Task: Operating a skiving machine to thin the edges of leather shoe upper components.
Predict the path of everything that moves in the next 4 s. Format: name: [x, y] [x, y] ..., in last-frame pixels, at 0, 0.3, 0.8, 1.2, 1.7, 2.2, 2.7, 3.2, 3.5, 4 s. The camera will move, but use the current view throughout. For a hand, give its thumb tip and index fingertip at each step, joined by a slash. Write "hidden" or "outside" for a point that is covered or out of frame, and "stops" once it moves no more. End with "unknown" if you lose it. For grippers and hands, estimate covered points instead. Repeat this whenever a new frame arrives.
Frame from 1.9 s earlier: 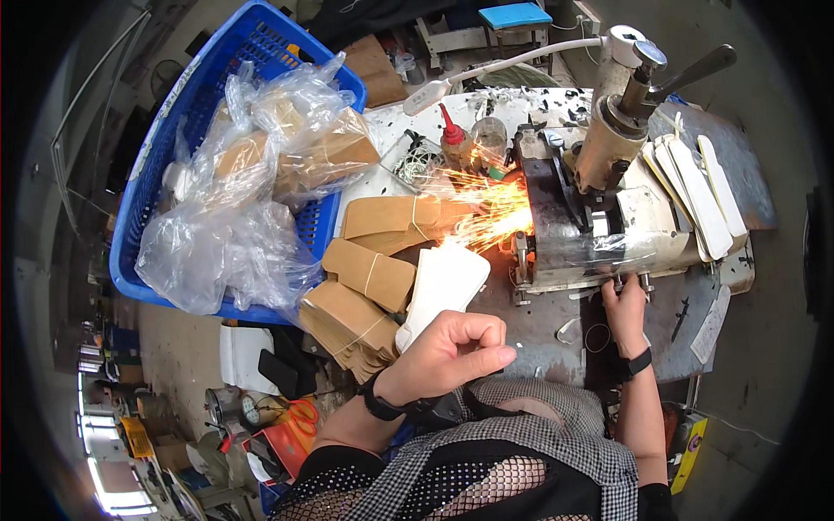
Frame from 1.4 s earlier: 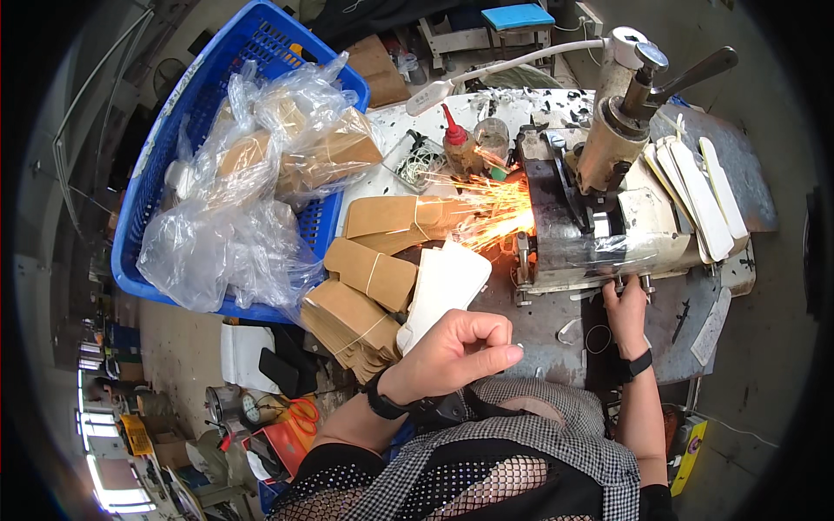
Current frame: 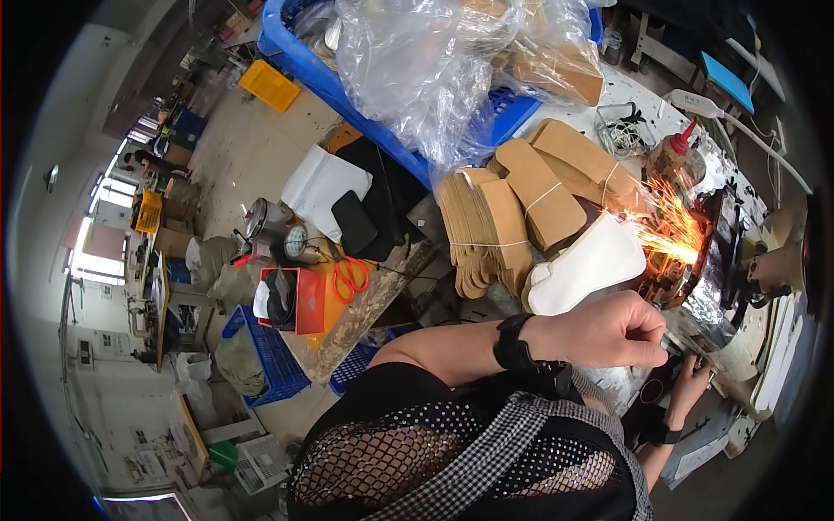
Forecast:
left hand: [657, 364]/[634, 362] [657, 372]/[629, 367] [637, 363]/[610, 356] [641, 358]/[615, 352] [643, 350]/[620, 344] [648, 335]/[622, 327] [654, 338]/[627, 332] [617, 348]/[593, 340] [485, 257]/[468, 274] [407, 306]/[395, 322]
right hand: [694, 353]/[699, 353] [695, 354]/[702, 350] [688, 354]/[687, 354] [691, 358]/[683, 356] [696, 359]/[685, 359] [718, 406]/[708, 403] [736, 414]/[728, 411] [729, 407]/[719, 414] [693, 393]/[706, 385] [719, 403]/[717, 395]

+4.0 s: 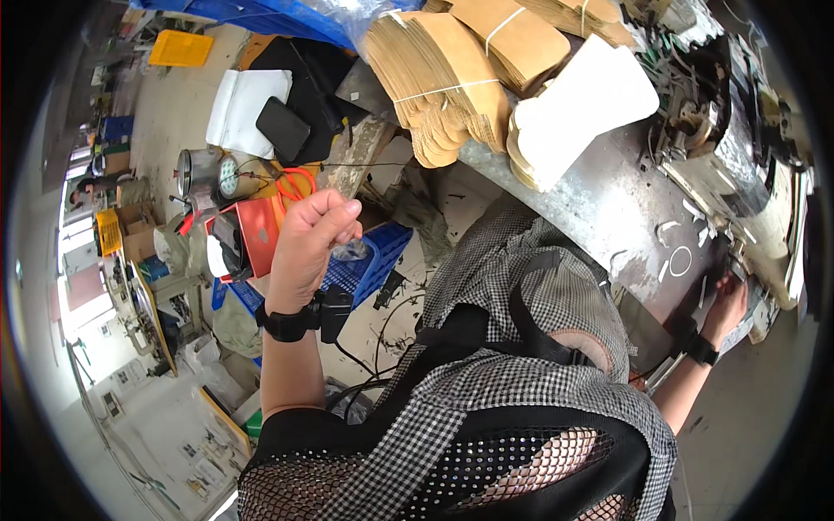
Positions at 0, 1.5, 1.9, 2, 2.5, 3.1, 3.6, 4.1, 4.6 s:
tan leather piece with white backing: hidden hidden hidden hidden hidden [452, 268] [610, 283] [647, 310] [652, 253]
left hand: [353, 203]/[344, 229] [420, 162]/[423, 162] [425, 127]/[427, 126] [423, 127]/[426, 125] [431, 154]/[433, 152] [403, 281]/[396, 285] [529, 266]/[542, 235] [608, 291]/[626, 277] [625, 250]/[633, 231]

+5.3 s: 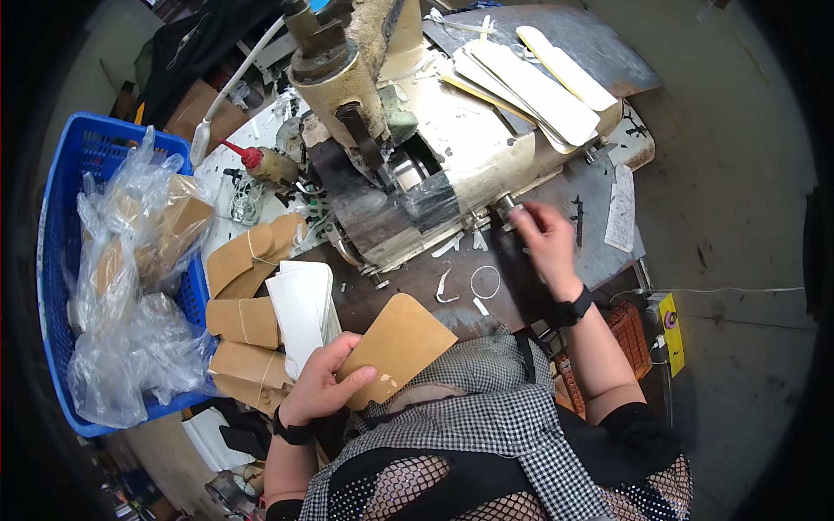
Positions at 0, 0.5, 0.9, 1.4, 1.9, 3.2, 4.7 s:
tan leather piece with white backing: [395, 349] [391, 345] [389, 347] [390, 343] [400, 321] [434, 297] [434, 298]
left hand: [374, 374]/[377, 350] [369, 367]/[370, 348] [371, 372]/[371, 351] [371, 364]/[372, 344] [383, 338]/[386, 321] [402, 339]/[406, 316] [405, 340]/[397, 300]
right hand: [511, 223]/[525, 204] [512, 213]/[526, 200] [426, 208]/[404, 187] [426, 216]/[411, 192] [488, 221]/[505, 203] [508, 226]/[522, 210] [522, 218]/[531, 206]

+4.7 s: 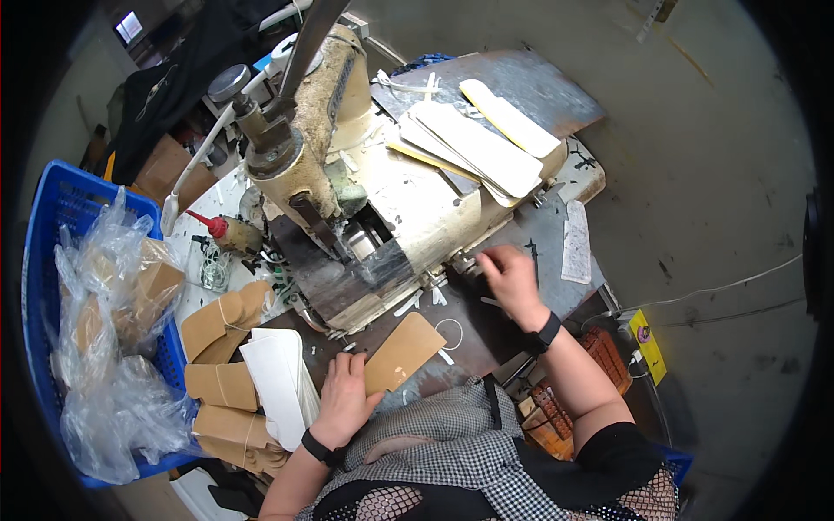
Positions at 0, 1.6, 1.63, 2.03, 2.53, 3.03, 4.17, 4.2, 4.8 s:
tan leather piece with white backing: [401, 353] [393, 368] [394, 368] [387, 367] [385, 368] [374, 364] [351, 373] stops
dark metal machine lever: [310, 39] [310, 39] [310, 39] hidden hidden hidden hidden hidden [347, 89]
left hand: [378, 395]/[367, 358] [365, 395]/[369, 371] [365, 396]/[370, 372] [361, 393]/[366, 366] [359, 394]/[363, 371] [345, 392]/[348, 370] [324, 392]/[329, 372] [322, 393]/[327, 374] [328, 394]/[333, 379]
right hand: [478, 268]/[486, 256] [482, 268]/[477, 256] [484, 269]/[479, 255] [462, 275]/[475, 255] [450, 277]/[460, 254] [478, 279]/[487, 264] [295, 17]/[333, 9] [292, 13]/[340, 11] [360, 62]/[378, 92]

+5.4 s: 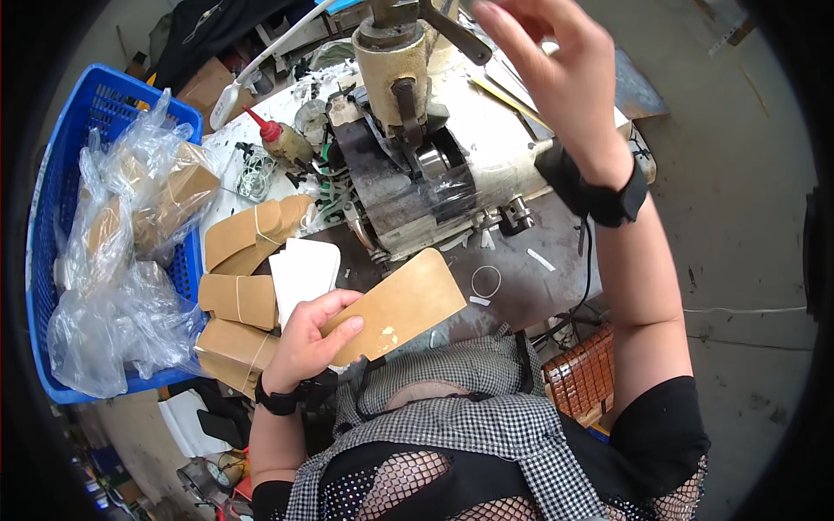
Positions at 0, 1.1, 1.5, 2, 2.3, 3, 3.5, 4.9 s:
tan leather piece with white backing: [394, 306] [376, 262] [366, 239] [400, 209] [517, 149] [447, 252] [407, 269] hidden
left hand: [362, 321]/[370, 306] [347, 268]/[357, 254] [340, 244]/[344, 227] [358, 213]/[359, 197] [378, 238]/[381, 228] [416, 261]/[430, 256] [389, 272]/[404, 271] unknown
right hand: outside/[502, 11] [477, 247]/[451, 219] [455, 244]/[435, 217] [482, 201]/[474, 185] [595, 181]/[596, 161] [509, 287]/[507, 281] outside outside

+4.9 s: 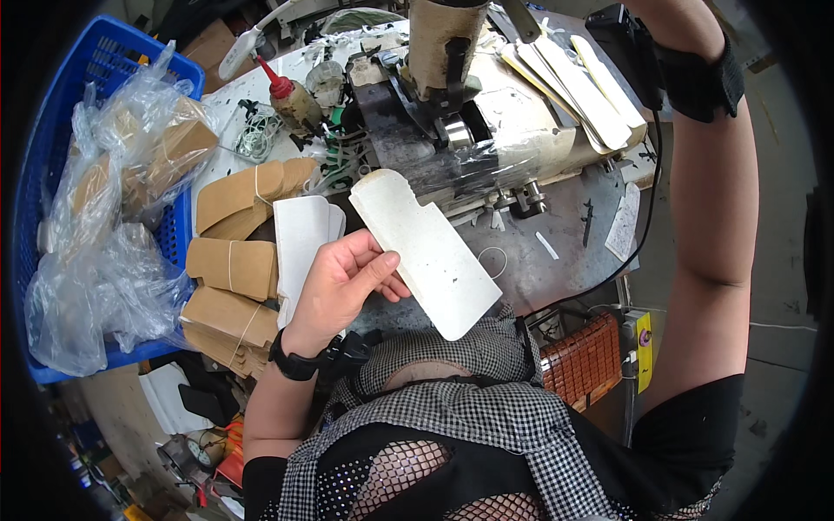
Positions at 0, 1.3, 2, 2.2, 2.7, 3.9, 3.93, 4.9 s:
tan leather piece with white backing: hidden [413, 229] [392, 220] [376, 207] [441, 171] [464, 231] [462, 231] [438, 244]
right hand: outside outside [491, 235]/[472, 205] [473, 231]/[454, 202] [527, 172]/[523, 158] [512, 290]/[512, 281] [510, 289]/[510, 280] [460, 227]/[445, 196]

